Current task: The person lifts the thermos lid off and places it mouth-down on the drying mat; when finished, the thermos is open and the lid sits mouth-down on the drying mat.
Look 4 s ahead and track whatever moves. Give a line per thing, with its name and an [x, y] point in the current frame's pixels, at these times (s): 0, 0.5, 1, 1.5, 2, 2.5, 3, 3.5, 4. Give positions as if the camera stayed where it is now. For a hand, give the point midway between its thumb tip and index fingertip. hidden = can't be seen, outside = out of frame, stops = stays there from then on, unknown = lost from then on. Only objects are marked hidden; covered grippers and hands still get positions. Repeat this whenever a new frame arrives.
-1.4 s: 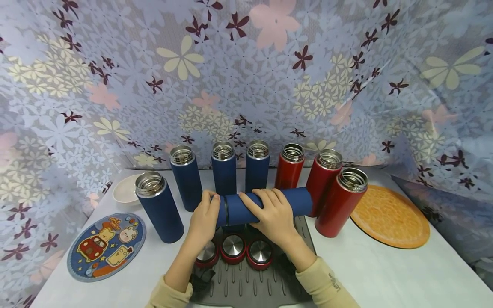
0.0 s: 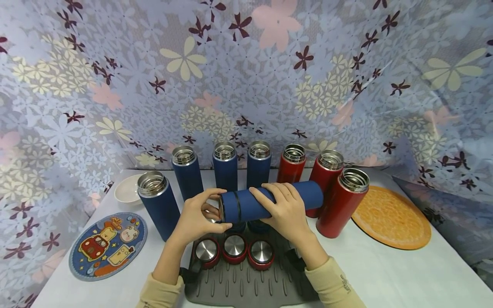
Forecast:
blue thermos body: [280, 200] [283, 198] [283, 198] [285, 198] [284, 198] [284, 198] [283, 198] [280, 196] [315, 202]
blue thermos lid: [230, 208] [229, 206] [230, 206] [230, 205] [229, 205] [229, 206] [227, 204] stops
left hand: [235, 207] [236, 200] [236, 204] [237, 203] [235, 202] [239, 206] [235, 201] stops
right hand: [259, 202] [262, 201] [263, 201] [263, 200] [263, 200] [263, 200] [263, 200] [270, 194] [315, 194]

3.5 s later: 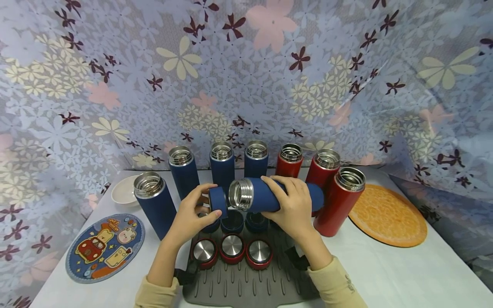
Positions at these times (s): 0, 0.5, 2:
blue thermos body: [277, 196] [311, 201] [362, 229]
blue thermos lid: [218, 203] [221, 204] [282, 241]
left hand: [226, 198] [229, 200] [291, 238]
right hand: [267, 194] [312, 193] [366, 216]

